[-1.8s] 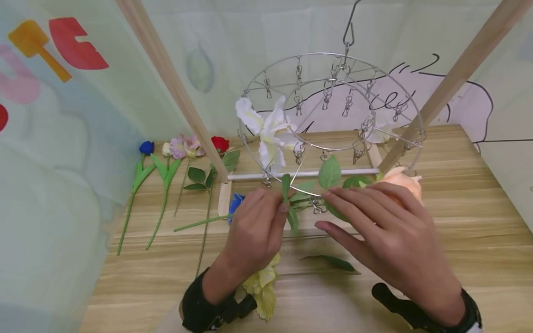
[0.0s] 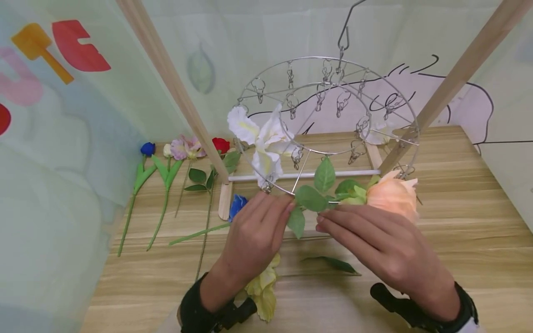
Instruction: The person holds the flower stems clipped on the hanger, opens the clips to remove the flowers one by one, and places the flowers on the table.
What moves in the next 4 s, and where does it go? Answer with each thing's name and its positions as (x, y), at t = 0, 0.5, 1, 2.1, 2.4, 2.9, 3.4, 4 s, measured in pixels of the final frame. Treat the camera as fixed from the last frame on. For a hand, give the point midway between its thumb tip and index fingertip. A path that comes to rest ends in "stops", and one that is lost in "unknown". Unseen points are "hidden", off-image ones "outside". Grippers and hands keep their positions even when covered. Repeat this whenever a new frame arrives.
peach rose with leafy stem: (308, 201) (296, 189) (295, 187) (287, 203) (288, 207) (297, 237) (308, 245) (314, 238)
round metal clip hanger: (326, 124) (342, 122) (340, 121) stops
left hand: (283, 203) (272, 194) (271, 193) (262, 207) (263, 215) (276, 237) (293, 245) (296, 237)
right hand: (318, 226) (316, 221) (317, 211) (319, 209) (311, 215) (306, 216) (295, 249) (322, 233)

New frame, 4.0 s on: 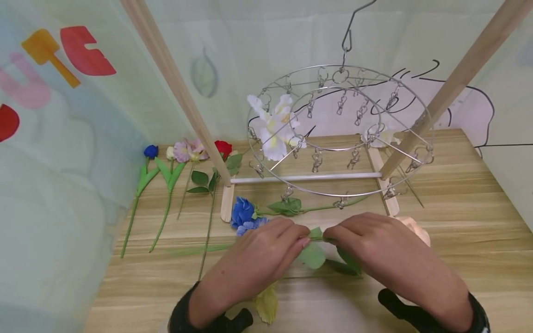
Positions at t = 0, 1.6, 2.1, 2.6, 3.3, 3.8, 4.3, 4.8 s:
peach rose with leafy stem: (316, 240) (421, 207) (445, 214) (447, 216) (454, 200) (475, 189) (494, 151) (509, 132)
left hand: (298, 239) (317, 248) (340, 268) (348, 275) (358, 285) (352, 277) (353, 281) (352, 283)
right hand: (324, 236) (419, 202) unknown

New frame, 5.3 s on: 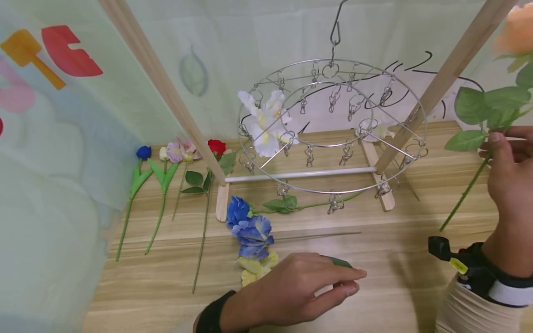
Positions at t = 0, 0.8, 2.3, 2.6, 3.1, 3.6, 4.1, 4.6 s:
peach rose with leafy stem: (495, 128) (458, 133) (421, 150) (419, 153) (418, 156) (418, 158) (418, 158) (411, 160)
right hand: (485, 127) (453, 141) (419, 158) (416, 161) (414, 165) (414, 167) (421, 166) (440, 146)

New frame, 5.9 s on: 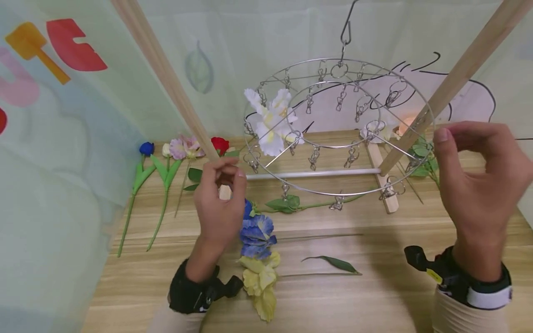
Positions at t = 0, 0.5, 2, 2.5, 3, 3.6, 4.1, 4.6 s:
white iris flower: (272, 121) (272, 121) (272, 121) (272, 121) (272, 121) (298, 138) (313, 140) (341, 159)
left hand: (230, 167) (229, 160) (235, 161) (237, 163) (243, 168) (252, 178) (257, 188) (264, 198)
right hand: (434, 129) (406, 137) (419, 136) (421, 135) (429, 130) (426, 127) (407, 141) (351, 183)

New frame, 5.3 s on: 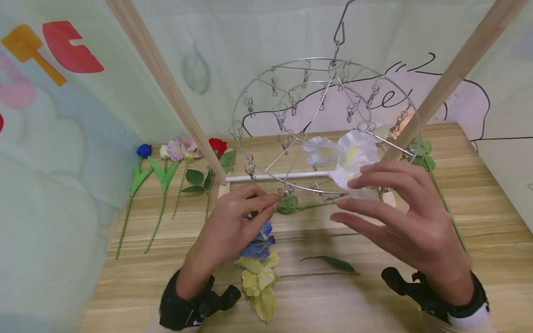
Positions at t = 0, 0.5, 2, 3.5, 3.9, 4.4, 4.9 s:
white iris flower: (346, 162) (348, 159) (355, 161) (335, 182) (341, 209) (344, 216) (413, 224)
left hand: (270, 204) (269, 205) (272, 216) (271, 229) (274, 240) (283, 254) (297, 254)
right hand: (332, 209) (323, 205) (324, 207) (319, 208) (311, 222) (307, 252) (318, 251)

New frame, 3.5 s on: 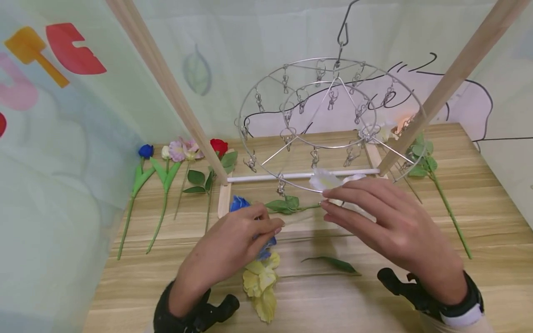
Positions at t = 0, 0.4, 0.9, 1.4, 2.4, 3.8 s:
white iris flower: (335, 183) (340, 209) (343, 218) (410, 226) (406, 210) (448, 191)
left hand: (272, 230) (275, 240) (284, 255) (298, 254) (307, 251) (303, 255)
right hand: (319, 209) (312, 222) (308, 252) (318, 251) (338, 245) (384, 219)

